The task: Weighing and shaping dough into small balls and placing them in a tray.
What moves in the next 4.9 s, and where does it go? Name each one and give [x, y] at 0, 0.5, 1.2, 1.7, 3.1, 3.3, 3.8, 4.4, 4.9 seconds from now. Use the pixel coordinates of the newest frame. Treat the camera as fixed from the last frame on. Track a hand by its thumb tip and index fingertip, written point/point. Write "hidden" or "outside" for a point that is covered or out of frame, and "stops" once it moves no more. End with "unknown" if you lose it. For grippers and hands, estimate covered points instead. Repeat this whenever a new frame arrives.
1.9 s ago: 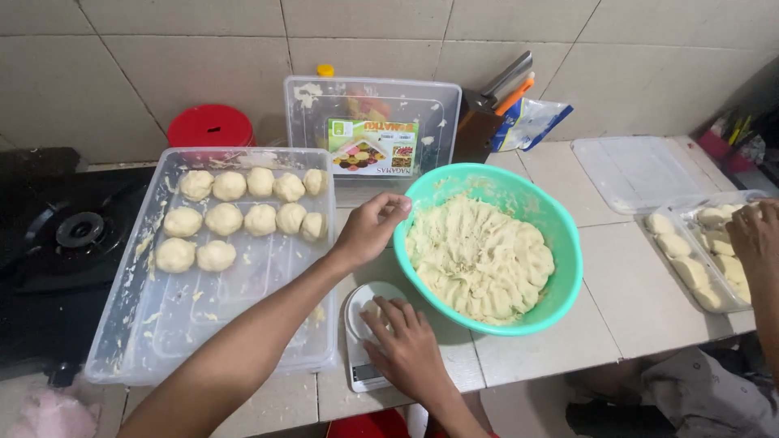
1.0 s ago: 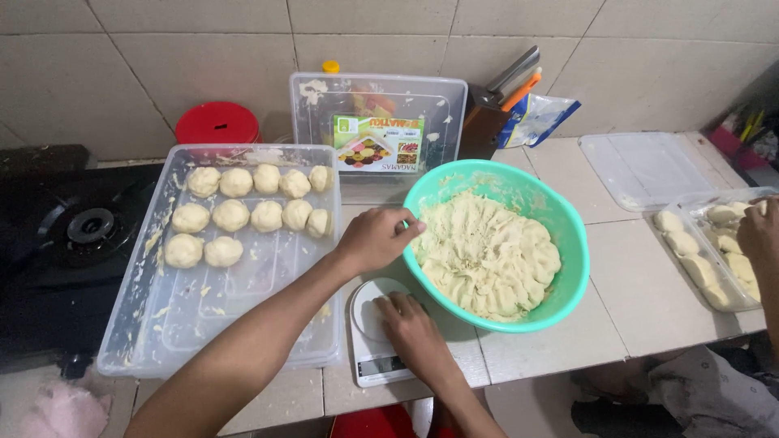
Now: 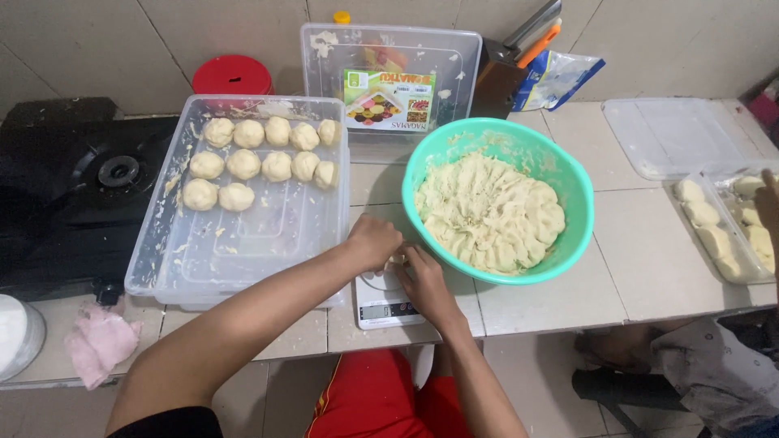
left hand: [381, 267]/[381, 253] [392, 270]/[401, 254] [397, 271]/[407, 252] [407, 279]/[410, 262] [400, 262]/[396, 245] [406, 258]/[401, 241] [404, 246]/[397, 242] [391, 245]/[386, 245] [392, 248]/[385, 249]
right hand: [394, 264]/[395, 256] [453, 246]/[453, 236] [463, 237]/[481, 211] [459, 239]/[467, 213] [492, 232]/[496, 230] [503, 230]/[502, 227] [511, 231]/[507, 233] [391, 263]/[395, 258] [390, 266]/[395, 254]

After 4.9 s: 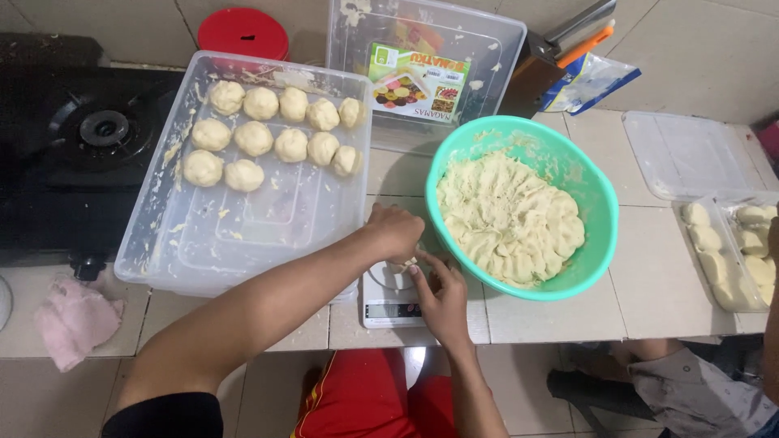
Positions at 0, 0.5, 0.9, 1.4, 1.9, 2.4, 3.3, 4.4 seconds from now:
left hand: [412, 247]/[404, 247] [397, 243]/[408, 244] [411, 241]/[404, 248] [415, 247]/[406, 249] [409, 249]/[401, 248] [413, 252]/[405, 250] [406, 245]/[403, 248] [410, 244]/[404, 250]
right hand: [412, 267]/[415, 253] [425, 283]/[421, 265] [515, 239]/[527, 220] [522, 244]/[523, 230] [449, 278]/[444, 275] [407, 268]/[417, 254] [430, 288]/[429, 285] [526, 255]/[537, 252]

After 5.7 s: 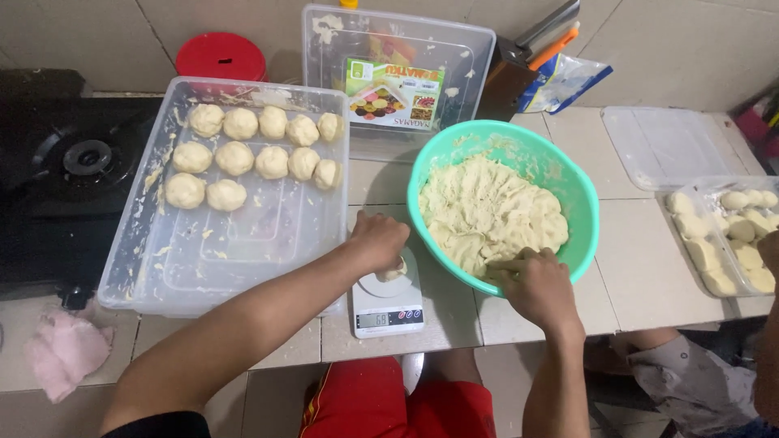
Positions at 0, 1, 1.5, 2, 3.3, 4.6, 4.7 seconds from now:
pale dough portion: [391, 270] [390, 272] [390, 273] [426, 198] [427, 193] [432, 201] [430, 202]
left hand: [397, 258]/[393, 251] [400, 222]/[392, 228] [418, 192]/[406, 203] [433, 151]/[452, 181] [450, 212]/[434, 156] [449, 189]/[439, 199] [452, 186]/[448, 193]
right hand: [500, 274]/[494, 273] [371, 285]/[392, 252] [373, 280]/[374, 271] [406, 204]/[419, 167] [418, 199]/[426, 167] [408, 209]/[420, 171] [404, 212]/[428, 162]

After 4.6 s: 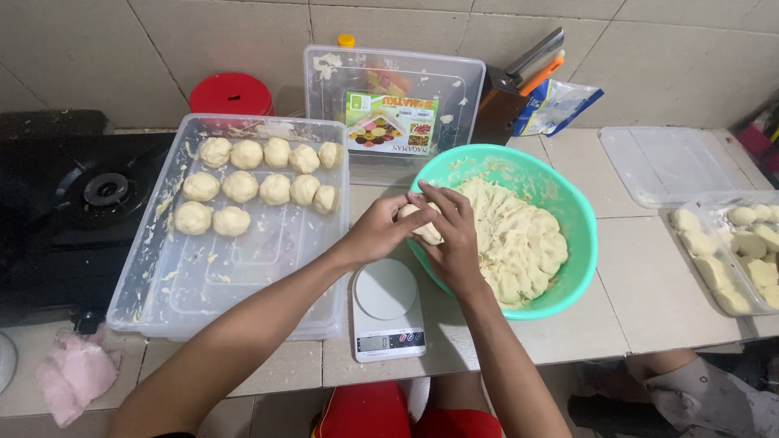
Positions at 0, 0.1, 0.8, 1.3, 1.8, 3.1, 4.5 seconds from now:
left hand: [436, 212]/[428, 222] [438, 210]/[437, 216] [441, 222]/[427, 222] [440, 229]/[429, 225] [434, 224]/[421, 226] [434, 227]/[412, 234] [439, 228]/[428, 231]
right hand: [399, 232]/[409, 195] [395, 235]/[416, 187] [394, 240]/[420, 182] [397, 237]/[414, 188] [400, 234]/[410, 195] [399, 235]/[412, 196] [407, 230]/[419, 193]

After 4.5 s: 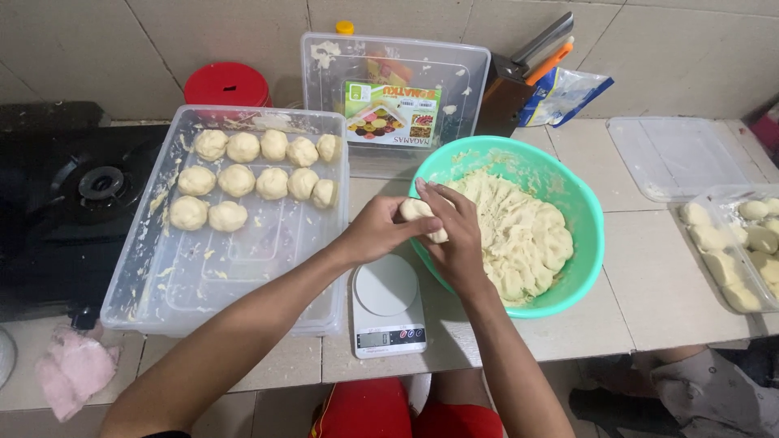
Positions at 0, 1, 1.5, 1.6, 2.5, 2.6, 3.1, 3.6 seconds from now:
pale dough portion: [421, 218] [423, 219] [432, 233] [442, 231] [424, 227] [425, 217] [419, 215] [415, 222]
left hand: [440, 224]/[429, 227] [439, 241]/[429, 229] [447, 265]/[438, 229] [450, 255]/[436, 228] [444, 252]/[440, 194] [443, 238]/[435, 186] [431, 205]/[438, 203] [444, 236]/[437, 220]
right hand: [407, 226]/[419, 187] [404, 224]/[415, 188] [401, 225]/[416, 206] [418, 215]/[433, 210] [395, 240]/[411, 222] [396, 241]/[420, 199] [402, 229]/[419, 192] [401, 231]/[412, 200]

